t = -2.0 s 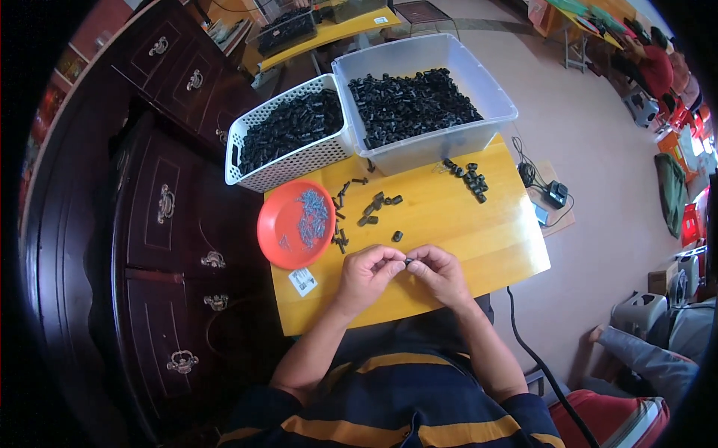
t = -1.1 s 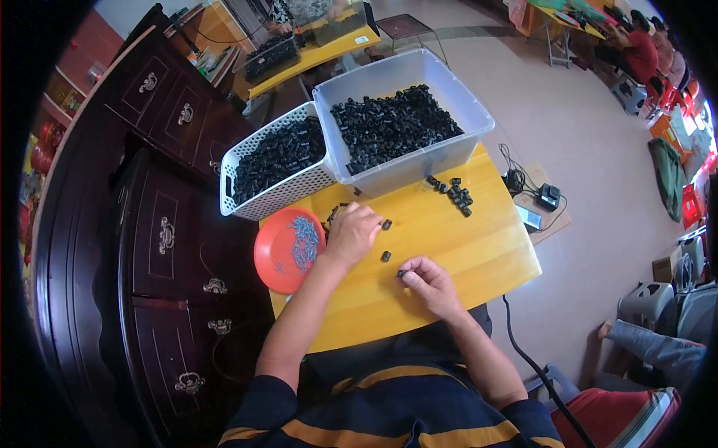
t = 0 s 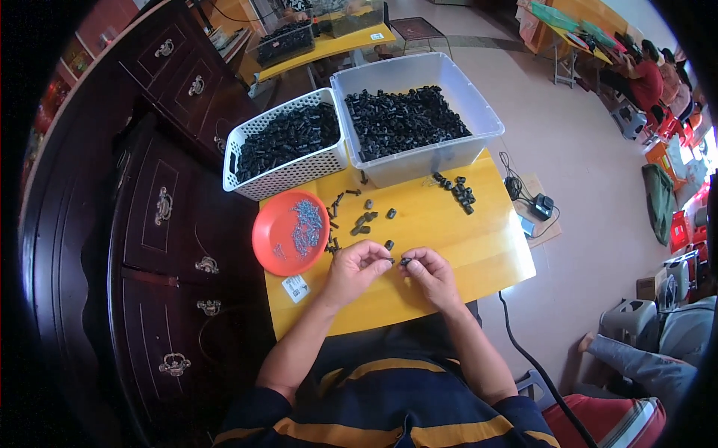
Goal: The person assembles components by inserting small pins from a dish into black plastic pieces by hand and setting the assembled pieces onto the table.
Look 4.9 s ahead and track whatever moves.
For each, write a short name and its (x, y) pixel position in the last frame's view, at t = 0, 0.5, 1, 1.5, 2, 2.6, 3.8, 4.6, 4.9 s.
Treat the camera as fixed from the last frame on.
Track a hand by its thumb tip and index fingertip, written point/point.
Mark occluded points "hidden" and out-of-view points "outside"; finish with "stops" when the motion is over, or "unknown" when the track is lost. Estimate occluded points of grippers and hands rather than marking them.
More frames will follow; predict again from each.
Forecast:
short black plastic cap: (405, 262) (405, 265) (403, 267) (395, 269) (391, 268) (386, 270) (398, 255) (392, 244) (380, 241)
black plastic tube piece: (392, 261) (398, 263) (398, 266) (390, 269) (386, 269) (380, 270) (395, 257) (391, 249) (380, 247)
left hand: (387, 263)/(387, 257) (393, 266)/(394, 260) (392, 268)/(393, 263) (385, 271)/(385, 266) (381, 270)/(380, 265) (376, 270)/(374, 267) (399, 260)/(406, 243) (394, 254)/(393, 236) (386, 252)/(381, 231)
right hand: (410, 264)/(405, 259) (409, 265)/(407, 260) (407, 267)/(405, 264) (400, 269)/(397, 266) (395, 268)/(393, 266) (389, 272)/(389, 269) (403, 255)/(393, 257) (424, 256)/(413, 257) (427, 257)/(415, 258)

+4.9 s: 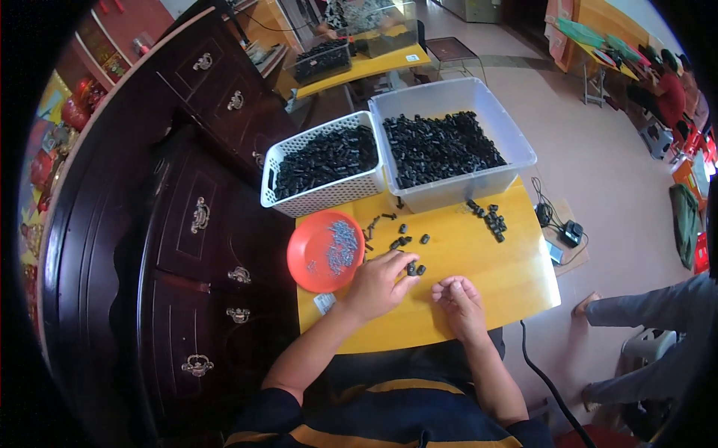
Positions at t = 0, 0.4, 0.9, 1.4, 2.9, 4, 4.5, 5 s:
short black plastic cap: (424, 239) (424, 239) (424, 239) hidden (467, 284) (462, 288) (443, 314) (423, 302)
left hand: (417, 276)/(414, 256) (322, 180)/(315, 150) (424, 249)/(428, 234) (438, 249)/(441, 239) (456, 215)/(451, 212) (451, 288)/(453, 282) (437, 318)/(438, 313) (399, 263)/(401, 250)
right hand: (456, 283)/(444, 283) (451, 283)/(442, 283) (448, 285)/(441, 283) (464, 276)/(459, 272) (465, 284)/(461, 273) (464, 294)/(461, 286) (445, 318)/(441, 310) (432, 307)/(424, 300)

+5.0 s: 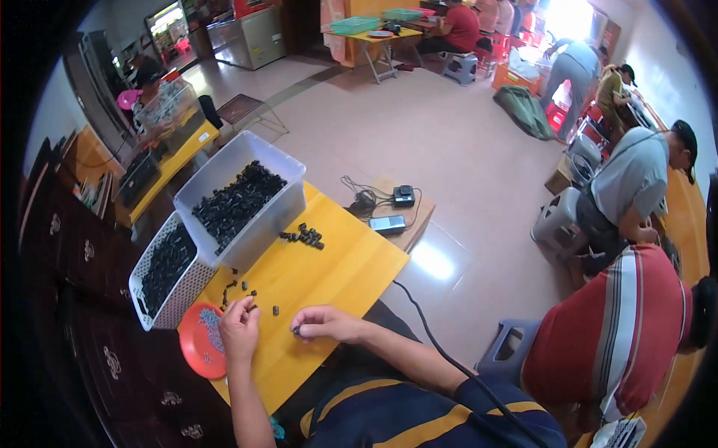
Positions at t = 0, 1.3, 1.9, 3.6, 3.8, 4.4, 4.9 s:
black plastic tube piece: hidden hidden (274, 319) (291, 331) (292, 331) (293, 333) (289, 340)
left hand: (260, 314)/(255, 303) (258, 296)/(254, 290) (269, 320)/(270, 314) (288, 333)/(289, 328) (288, 333)/(289, 329) (291, 335)/(291, 334) (286, 339)/(284, 339)

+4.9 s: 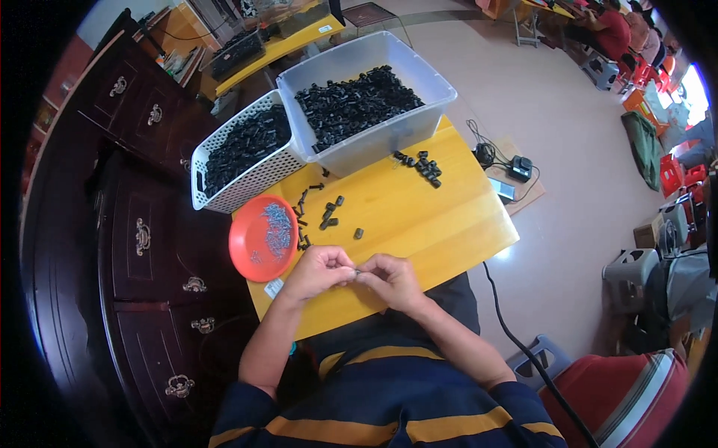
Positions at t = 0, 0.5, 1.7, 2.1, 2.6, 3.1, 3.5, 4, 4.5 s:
short black plastic cap: (358, 272) (370, 248) (310, 242) hidden hidden hidden hidden hidden hidden
black plastic tube piece: (356, 272) (370, 253) (309, 248) hidden hidden hidden hidden hidden hidden
short black plastic cap: (359, 234) (359, 234) (359, 234) (359, 234) (359, 234) (339, 243) hidden hidden hidden
left hand: (353, 271)/(352, 270) (369, 267)/(363, 235) (319, 253)/(318, 235) (242, 174)/(235, 150) (351, 290)/(353, 283) (340, 265)/(321, 237) (342, 213)/(318, 187) (341, 206)/(324, 182) (335, 196)/(310, 167)
right hand: (359, 276)/(362, 273) (376, 251)/(371, 248) (385, 248)/(369, 255) (384, 249)/(370, 255) (370, 265)/(368, 239) (356, 272)/(347, 243) (370, 243)/(366, 215) (354, 222)/(350, 196) (378, 76)/(375, 70)

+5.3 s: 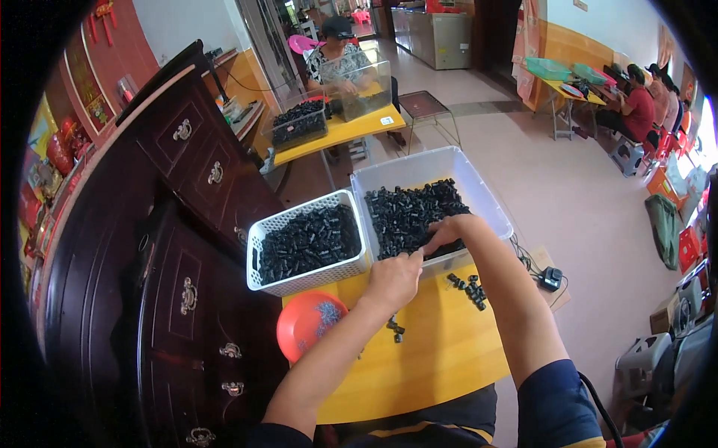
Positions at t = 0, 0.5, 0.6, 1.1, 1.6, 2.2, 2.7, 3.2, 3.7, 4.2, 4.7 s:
handful of black plastic pieces: hidden hidden (440, 239) (443, 209) (438, 257) (432, 308) (417, 317) (411, 320) (404, 319) stops
left hand: (420, 269)/(412, 266) (418, 270)/(410, 268) (419, 269)/(411, 267) (416, 284)/(420, 260) (419, 351)/(388, 320) (428, 339)/(397, 307) (431, 338)/(397, 308) (397, 346)/(379, 315) (395, 346)/(381, 315) (407, 401)/(388, 374) (397, 398)/(386, 379)
right hand: (422, 257)/(431, 232) (432, 259)/(436, 248) (432, 256)/(434, 246) (421, 194)/(428, 202) (418, 230)/(421, 239) (428, 300)/(432, 295) (426, 313)/(420, 296) (449, 303)/(443, 287) (419, 299)/(415, 285) (442, 310)/(438, 294) (445, 329)/(439, 320)

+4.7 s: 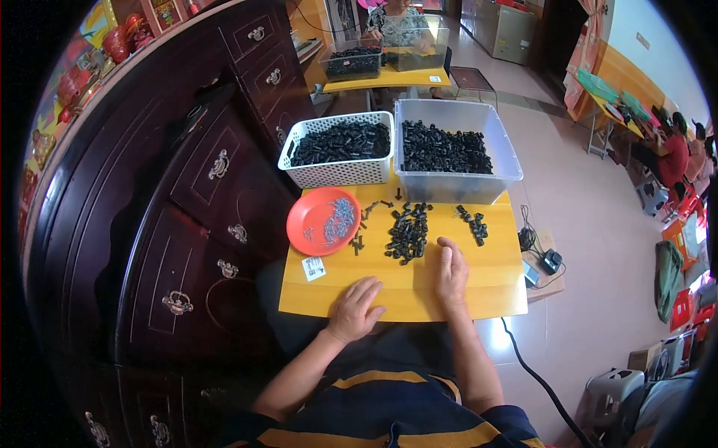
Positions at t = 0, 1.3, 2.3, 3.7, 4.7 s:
black plastic tube piece: hidden (405, 259) (378, 276) (391, 288) (387, 286)
left hand: (384, 309)/(380, 284) (404, 266)/(406, 256) (378, 279)/(378, 273) (389, 290)/(391, 283) (389, 290)/(389, 281)
right hand: (447, 248)/(443, 241) (463, 219)/(461, 213) (443, 248)/(444, 246) (398, 286)/(398, 283) (400, 287)/(400, 284)

